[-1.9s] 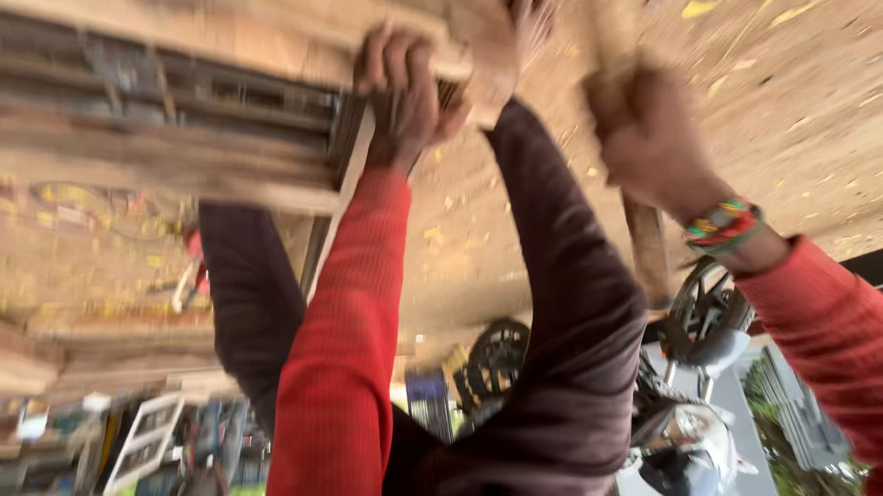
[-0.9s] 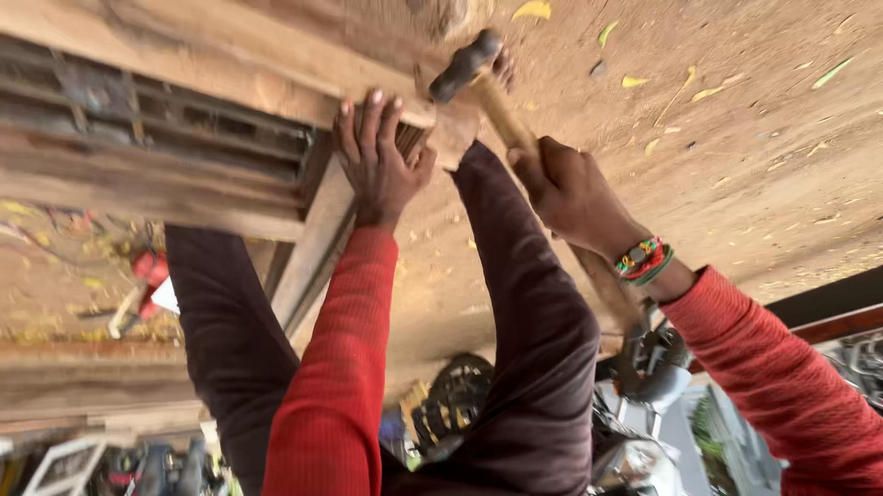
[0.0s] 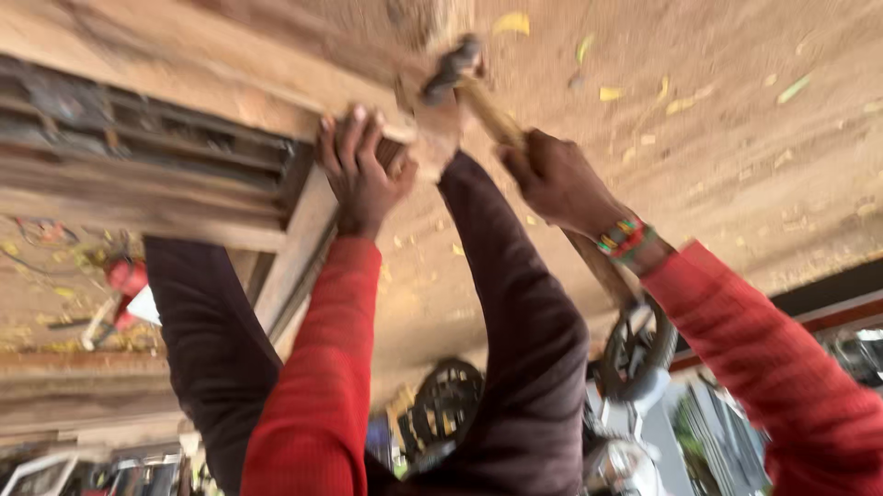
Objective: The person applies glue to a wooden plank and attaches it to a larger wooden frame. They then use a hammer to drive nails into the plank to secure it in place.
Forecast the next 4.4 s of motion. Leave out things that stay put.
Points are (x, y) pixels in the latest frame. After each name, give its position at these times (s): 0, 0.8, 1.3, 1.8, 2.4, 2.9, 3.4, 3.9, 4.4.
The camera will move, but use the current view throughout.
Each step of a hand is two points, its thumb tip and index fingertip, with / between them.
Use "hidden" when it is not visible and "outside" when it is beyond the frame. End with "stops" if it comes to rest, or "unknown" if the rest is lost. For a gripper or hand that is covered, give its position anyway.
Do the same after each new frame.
wooden-handled hammer: (524, 154) (547, 142) (544, 138) (578, 177) (461, 320) (500, 175) (511, 171) (587, 211) (582, 302)
left hand: (402, 149)/(379, 120) (402, 146)/(379, 117) (394, 145)/(372, 116) (395, 143)/(370, 110) (395, 150)/(373, 117) (397, 147)/(370, 124) (394, 147)/(371, 129) (403, 130)/(377, 102) (406, 149)/(384, 122)
right hand: (510, 147)/(524, 167) (530, 158)/(534, 148) (520, 135)/(525, 140) (561, 153)/(562, 180) (462, 300)/(449, 298) (485, 162)/(493, 187) (488, 153)/(501, 174) (568, 198)/(570, 209) (565, 291)/(573, 293)

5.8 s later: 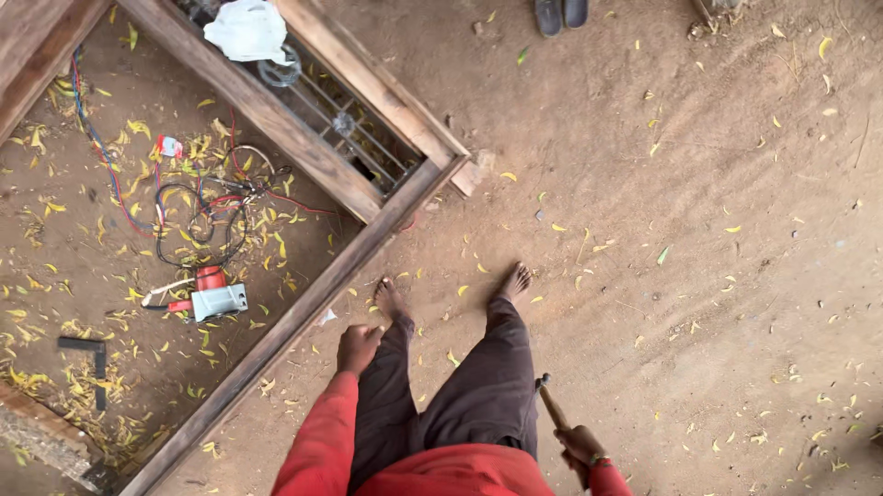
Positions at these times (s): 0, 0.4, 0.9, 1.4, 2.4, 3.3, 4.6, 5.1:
wooden-handled hammer: (560, 422) (602, 426) (658, 335) (687, 164) outside outside outside outside
left hand: (384, 327)/(375, 340) (438, 312)/(427, 316) (446, 314)/(438, 316) (483, 151)/(475, 155) outside outside outside outside
right hand: (549, 427)/(559, 444) (589, 430)/(589, 441) (645, 345)/(647, 355) (678, 179)/(684, 191) outside outside outside outside

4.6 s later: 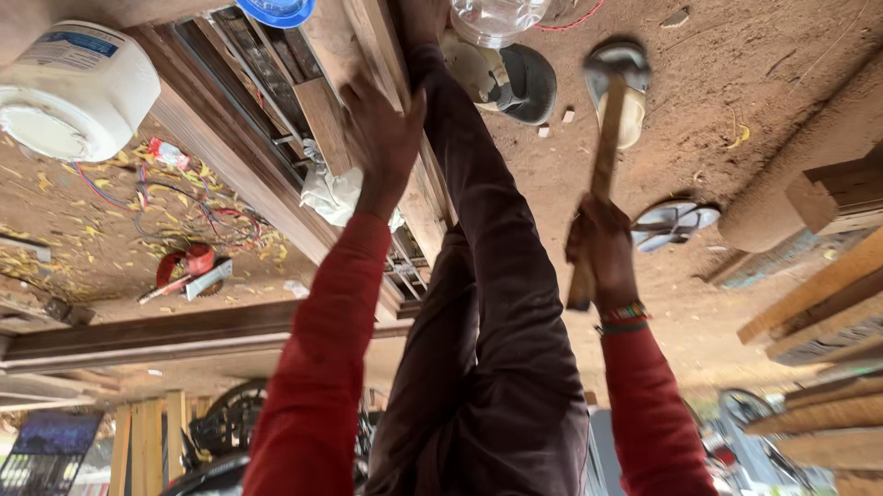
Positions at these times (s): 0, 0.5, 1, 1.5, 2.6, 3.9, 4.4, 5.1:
wooden-handled hammer: (600, 179) (623, 246) (575, 116) (449, 34) (426, 11) (430, 38) (428, 13) (429, 10)
left hand: (416, 85)/(350, 62) (400, 90)/(372, 80) (428, 109)/(389, 95) outside outside outside outside outside
right hand: (590, 193)/(582, 214) (611, 256)/(600, 263) (556, 158)/(554, 180) (428, 69)/(430, 76) (405, 54)/(410, 78) (413, 73)/(416, 85) (414, 61)/(423, 82) (416, 52)/(426, 75)

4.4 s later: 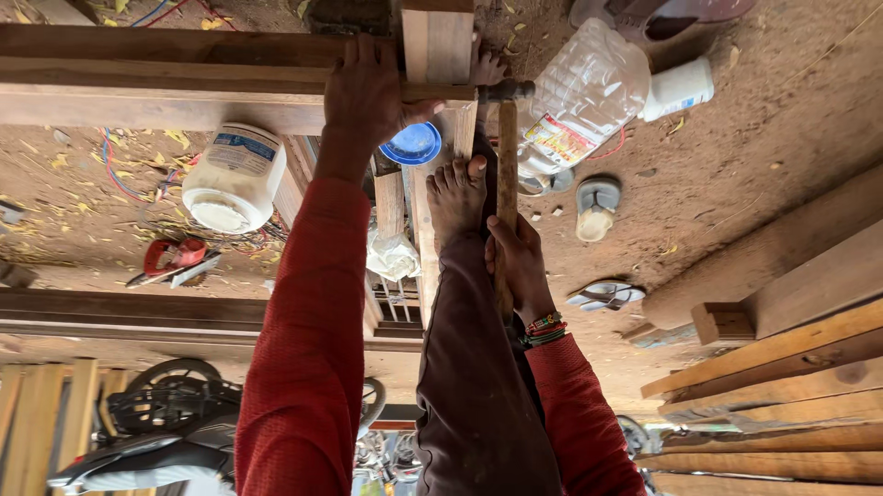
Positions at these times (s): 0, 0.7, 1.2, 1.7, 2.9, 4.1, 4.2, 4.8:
wooden-handled hammer: (506, 190) (511, 196) (524, 205) (564, 214) (585, 196) (559, 219) stops
white plastic bag: (392, 256) (392, 256) (392, 256) (392, 256) (374, 244) (392, 233) (389, 231) (379, 239)
right hand: (492, 220)/(490, 228) (499, 222)/(496, 229) (512, 222)/(504, 235) (555, 229)/(545, 237) (586, 209)/(591, 217) (554, 233)/(562, 240) stops

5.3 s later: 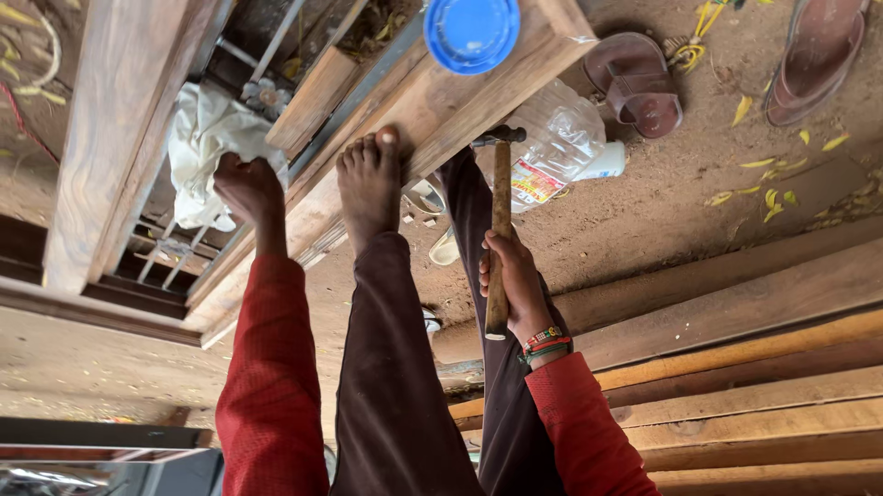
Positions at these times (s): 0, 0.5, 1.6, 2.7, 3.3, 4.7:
wooden-handled hammer: (501, 223) (490, 225) (520, 296) (397, 462) (282, 427) (274, 391)
white plastic bag: (218, 149) (211, 172) stops
left hand: (251, 171)/(249, 174) (241, 180)/(236, 186) outside (458, 43)/(454, 40) (459, 40)/(456, 27) (454, 38)/(475, 55)
right hand: (489, 235)/(485, 247) (479, 233)/(474, 245) (501, 313)/(490, 297) outside outside/(217, 474) (245, 440)/(215, 418)

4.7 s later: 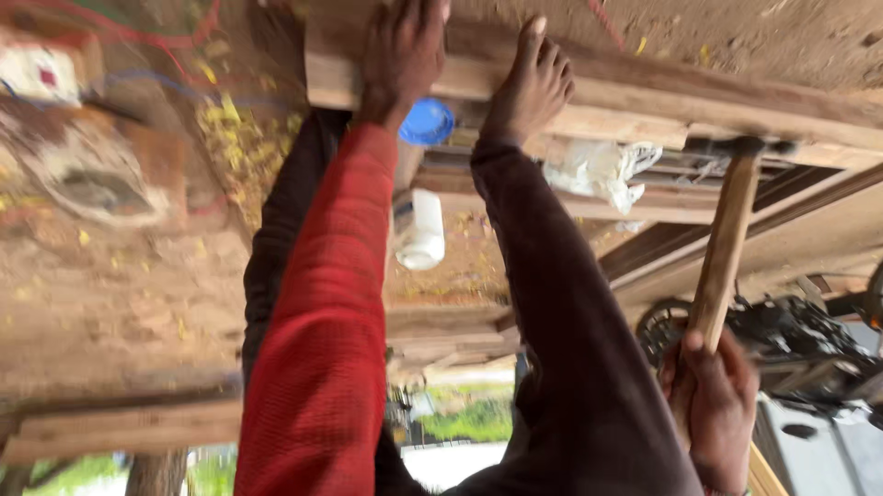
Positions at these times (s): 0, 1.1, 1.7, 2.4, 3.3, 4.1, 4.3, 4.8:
wooden-handled hammer: (717, 282) (771, 279) (647, 216) (505, 145) (518, 138) (497, 157) (507, 149) (484, 170)
small metal nail: hidden (421, 31) (445, 60) (461, 54) (463, 59) (463, 61) (465, 64) (454, 65)
left hand: (436, 25)/outside (437, 32)/(432, 30) (448, 53)/(451, 56) (456, 54)/(460, 51) (459, 56)/(460, 49) (457, 70)/(457, 61) (460, 66)/(464, 61) (454, 60)/(460, 56)
right hand: (693, 337)/(673, 327) (746, 341)/(723, 324) (803, 377)/(771, 369) (486, 189)/(495, 200) (500, 180)/(514, 194) (482, 199)/(497, 206) (485, 205)/(498, 203) (472, 210)/(488, 217)

